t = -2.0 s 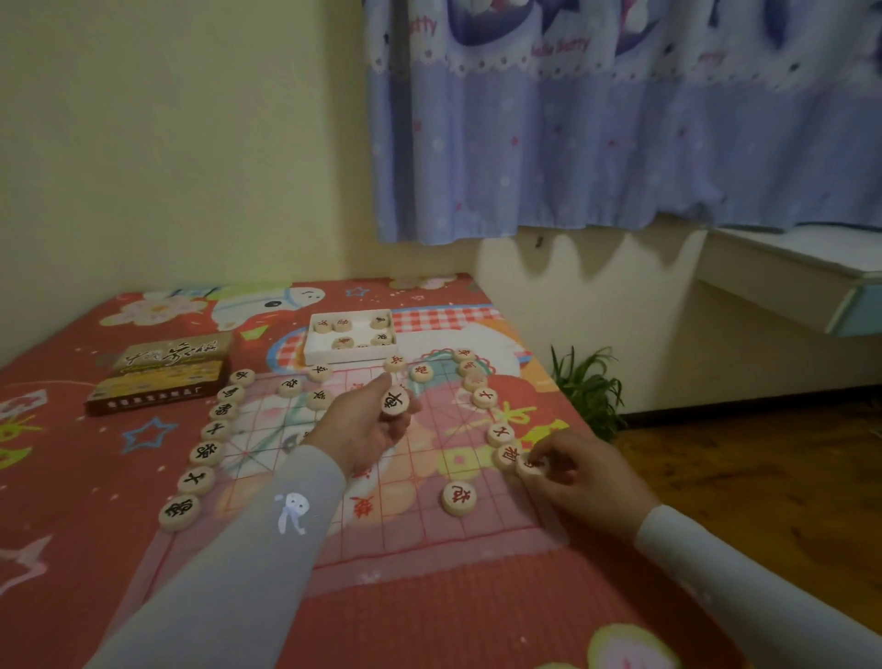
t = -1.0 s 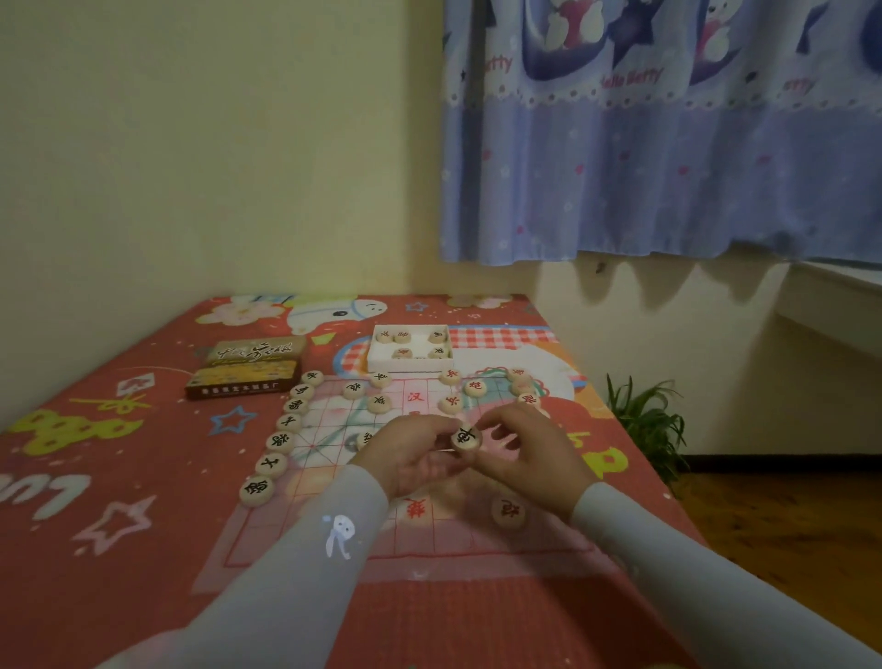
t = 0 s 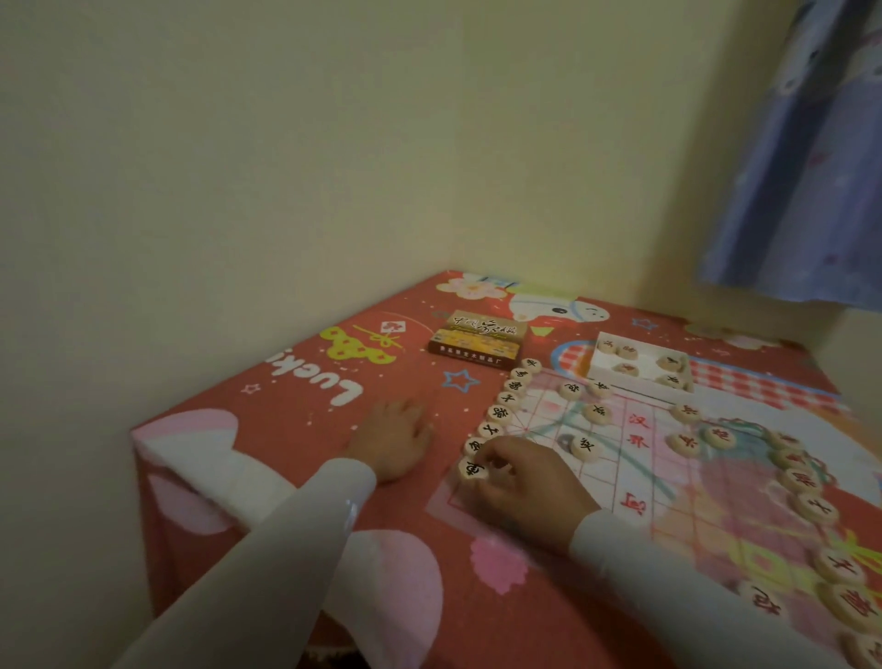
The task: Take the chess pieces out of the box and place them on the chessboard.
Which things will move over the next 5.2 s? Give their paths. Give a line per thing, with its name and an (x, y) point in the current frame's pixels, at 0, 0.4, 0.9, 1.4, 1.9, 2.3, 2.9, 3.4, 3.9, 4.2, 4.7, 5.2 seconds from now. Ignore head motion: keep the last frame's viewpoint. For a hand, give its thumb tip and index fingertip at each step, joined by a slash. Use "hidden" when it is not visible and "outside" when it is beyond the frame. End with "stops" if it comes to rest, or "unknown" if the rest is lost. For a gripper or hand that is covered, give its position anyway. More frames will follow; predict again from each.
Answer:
round wooden piece, black chariot: (474, 469) (461, 474) (451, 494) (438, 507) hidden hidden hidden hidden hidden hidden hidden hidden
round wooden piece, black soldier: hidden hidden hidden hidden hidden (672, 353) (670, 355) (674, 352) (677, 374) (674, 366) (675, 368) (656, 368)
left hand: (434, 419)/(426, 402) (430, 431)/(424, 406) (431, 433)/(424, 408) (519, 358)/(506, 361) (631, 348)/(627, 340) (628, 351)/(621, 351) (610, 339)/(619, 334) (634, 335)/(633, 328) (638, 350)/(634, 338) (637, 354)/(636, 343) (638, 359)/(638, 354) (631, 381)/(625, 376)
right hand: (472, 477)/(474, 458) (454, 478)/(464, 468) (455, 485)/(460, 477) (612, 387)/(612, 393) (656, 363)/(663, 362) (659, 354)/(665, 347) (666, 356)/(663, 347) (662, 360)/(660, 343) (669, 385)/(654, 371) (660, 372)/(655, 362) (663, 377)/(657, 367) (645, 380)/(638, 370)

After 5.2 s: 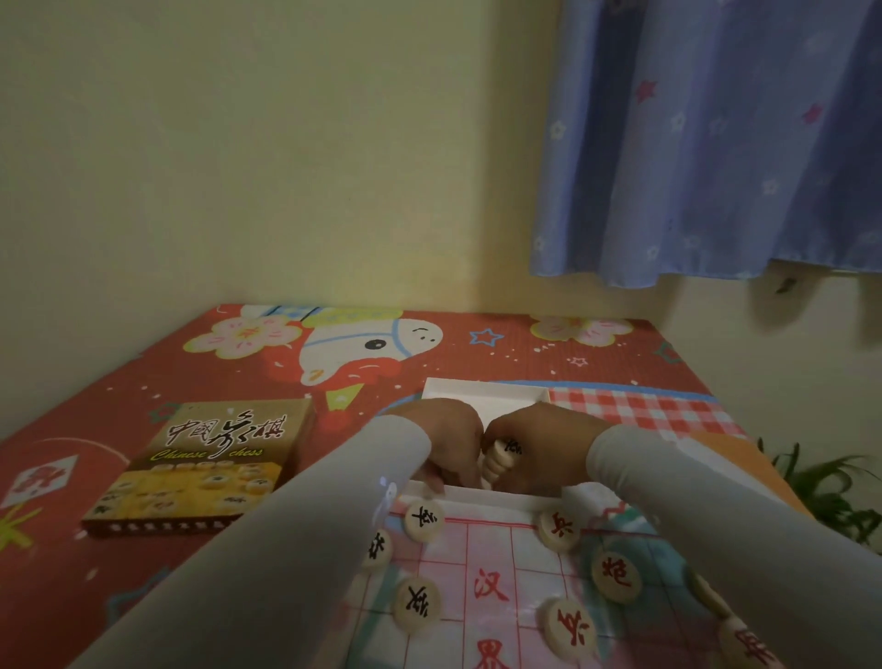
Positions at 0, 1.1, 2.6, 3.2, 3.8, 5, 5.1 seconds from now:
round wooden piece, black soldier: (507, 450) (509, 400) (357, 571) (530, 554) outside outside outside
handful of round wooden chess pieces: hidden (445, 404) (389, 636) (350, 605) (245, 636) outside outside
left hand: (475, 486)/(467, 469) (473, 422)/(467, 401) (378, 554)/(419, 534) (345, 554)/(308, 604) (240, 579)/(250, 609) outside outside
right hand: (495, 480)/(484, 456) (504, 439)/(511, 421) (326, 620)/(330, 548) (496, 613)/(517, 525) outside outside outside

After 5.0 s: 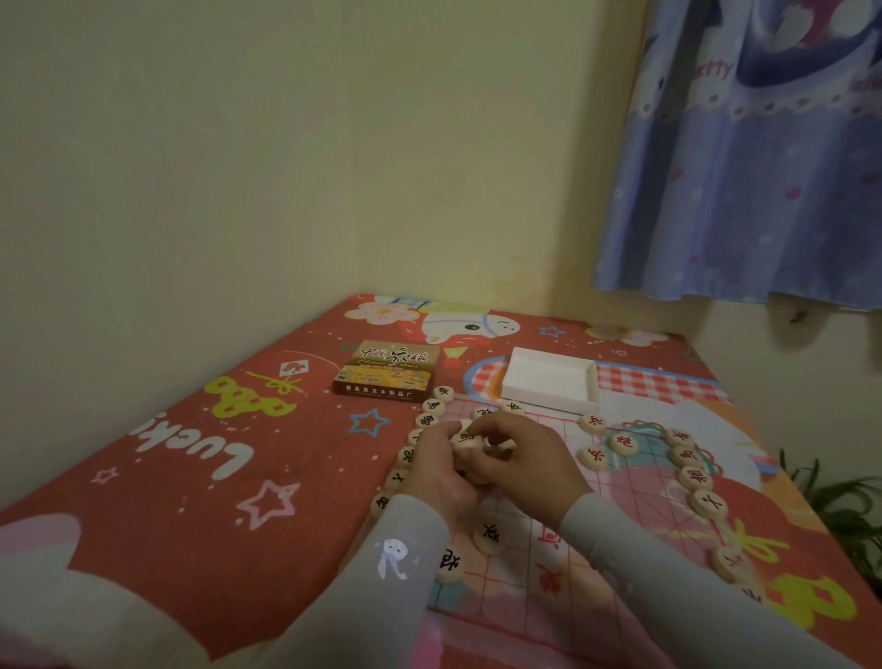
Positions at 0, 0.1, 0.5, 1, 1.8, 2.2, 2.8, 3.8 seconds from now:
round wooden piece, black horse: (469, 446) (470, 433) (489, 427) (404, 514) (373, 533) stops
round wooden piece, black soldier: hidden hidden hidden hidden hidden (443, 459) (482, 441) (479, 613)
handful of round wooden chess pieces: (464, 461) (470, 464) (448, 434) (354, 428) (367, 446) (434, 441) (439, 435) (461, 462)
left hand: (469, 425)/(493, 431) (474, 424)/(493, 429) (455, 415)/(440, 419) (351, 412)/(334, 421) (359, 428)/(343, 443) (442, 427)/(464, 430) (439, 424)/(426, 425) (450, 435)/(445, 448)
right hand: (463, 449)/(465, 433) (467, 444)/(471, 418) (486, 444)/(490, 423) (402, 523)/(405, 503) (404, 474)/(403, 477) (458, 470)/(465, 454) (481, 454)/(491, 440) (499, 503)/(503, 495)

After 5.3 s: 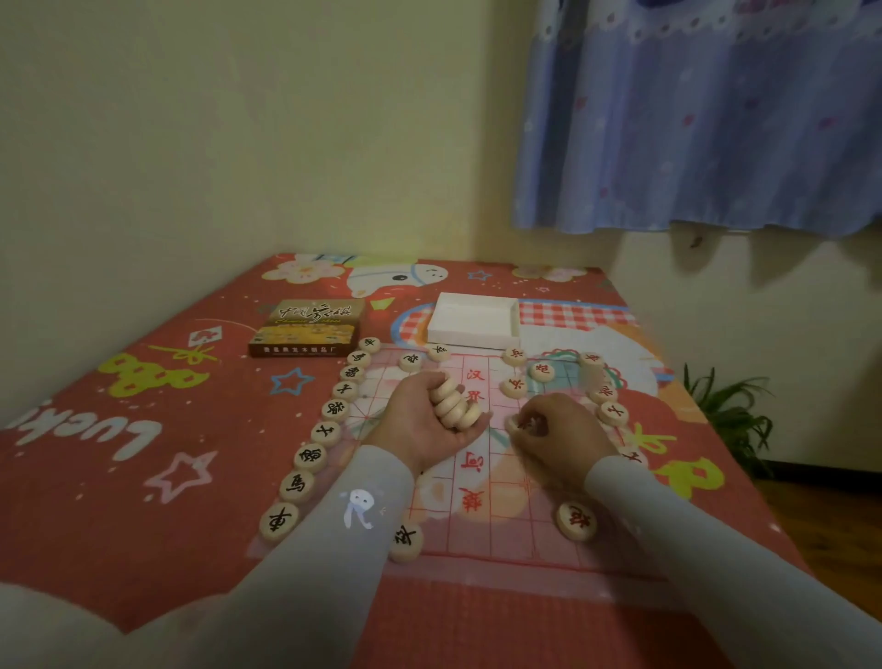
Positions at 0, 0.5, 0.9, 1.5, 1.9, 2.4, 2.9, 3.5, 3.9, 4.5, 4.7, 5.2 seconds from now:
round wooden piece, red chariot: hidden hidden (502, 401) (646, 463) (666, 558) (671, 570) stops
round wooden piece, red soldier: hidden hidden (478, 416) (500, 416) (513, 426) (523, 430) (534, 434) (525, 461) (518, 476) stops
round wooden piece, red general: hidden hidden hidden hidden hidden hidden (490, 442) (462, 433) (478, 435) (575, 420) (615, 414) (613, 431)
handful of round wooden chess pieces: (455, 406) (480, 444) (475, 435) (498, 445) (510, 461) hidden hidden hidden hidden hidden hidden hidden
left hand: (450, 383)/(450, 392) (495, 412)/(485, 415) (477, 358)/(503, 406) (517, 433)/(518, 414) (543, 441)/(529, 425) (566, 472)/(562, 439) (515, 466)/(520, 415) (470, 452)/(480, 410) (498, 453)/(496, 410) (509, 443)/(520, 382) (505, 443)/(510, 390) (518, 451)/(514, 403)
right hand: (512, 422)/(517, 422) (494, 406)/(496, 383) (498, 412)/(498, 381) (639, 474)/(642, 446) (661, 577)/(671, 559) (610, 483)/(611, 481) (521, 438)/(536, 422) (520, 467)/(525, 453) (526, 447)/(523, 450) (561, 424)/(564, 414) (614, 418)/(629, 395) (607, 422)/(616, 425)

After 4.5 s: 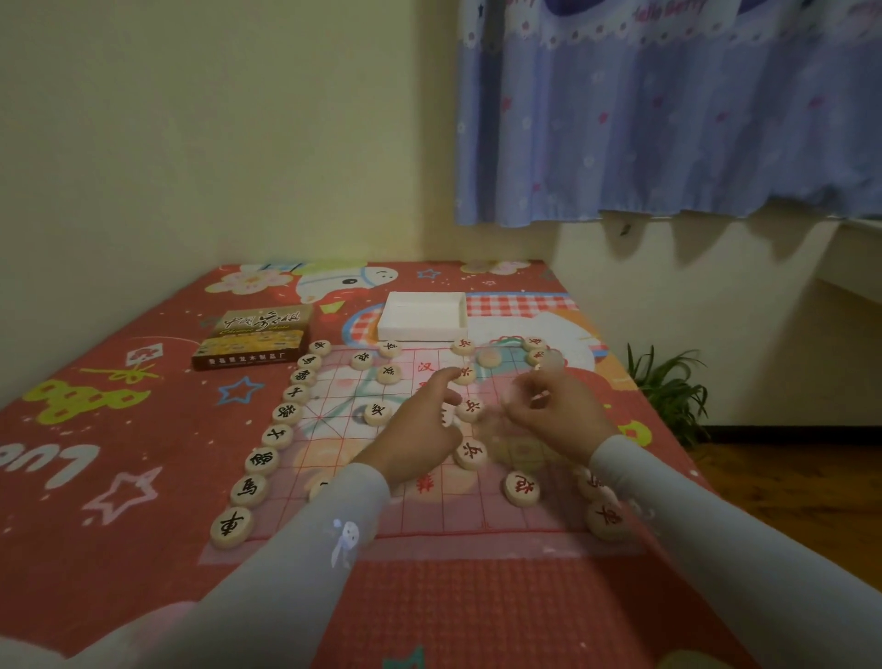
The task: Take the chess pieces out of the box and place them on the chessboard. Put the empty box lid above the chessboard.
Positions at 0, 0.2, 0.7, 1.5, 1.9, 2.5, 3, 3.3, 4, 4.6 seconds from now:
round wooden piece, red general: (517, 397) (554, 389) (555, 405) hidden hidden hidden hidden hidden hidden hidden
round wooden piece, red soldier: (446, 415) (442, 419) (444, 425) (483, 522) (483, 522) hidden hidden hidden hidden hidden
brown and yellow chess box lid: (255, 335) (255, 335) (255, 335) (255, 335) (255, 335) (264, 325) (258, 291) (360, 279) (422, 301) (423, 300)
left hand: (457, 425)/(464, 366) (454, 425)/(456, 375) (465, 431)/(459, 386) (491, 481)/(486, 472) (376, 347)/(375, 353) (238, 323)/(214, 318) (229, 300)/(208, 295) (337, 277)/(326, 279) (396, 303)/(398, 310) (397, 305)/(401, 302)
right hand: (505, 402)/(508, 393) (553, 392)/(566, 370) (549, 398)/(558, 400) (512, 391)/(519, 376) (462, 350)/(467, 338) (301, 316)/(309, 317) (291, 296)/(297, 300) (390, 274)/(388, 281) (455, 291)/(461, 291) (458, 296)/(461, 294)

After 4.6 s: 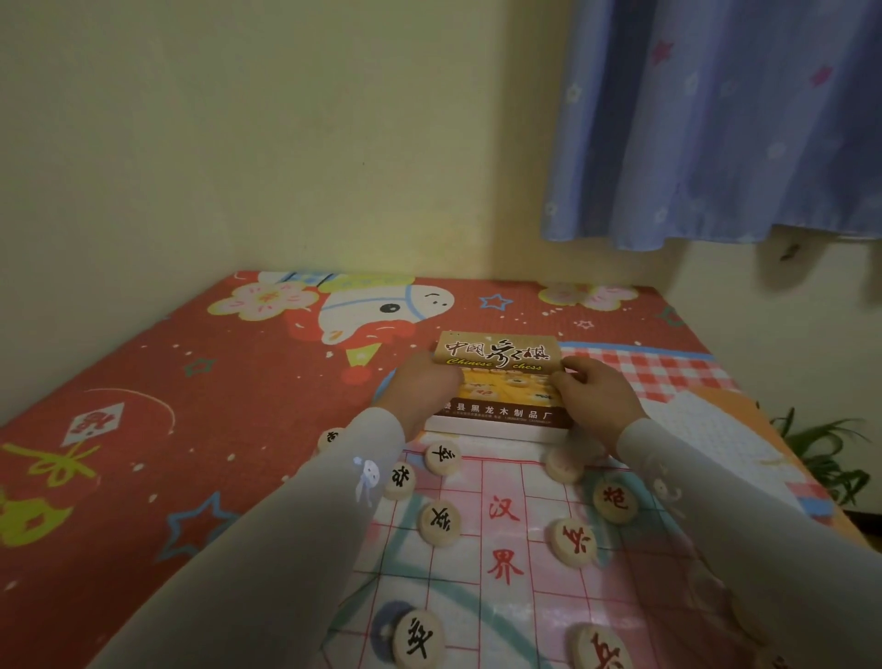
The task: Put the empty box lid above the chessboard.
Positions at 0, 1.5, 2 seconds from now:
brown and yellow chess box lid: (499, 375) (501, 321) (506, 342)
left hand: (457, 381)/(463, 373) (470, 342)/(469, 315) (332, 424)/(335, 384)
right hand: (554, 367)/(554, 358) (530, 334)/(535, 336) (608, 368)/(605, 372)

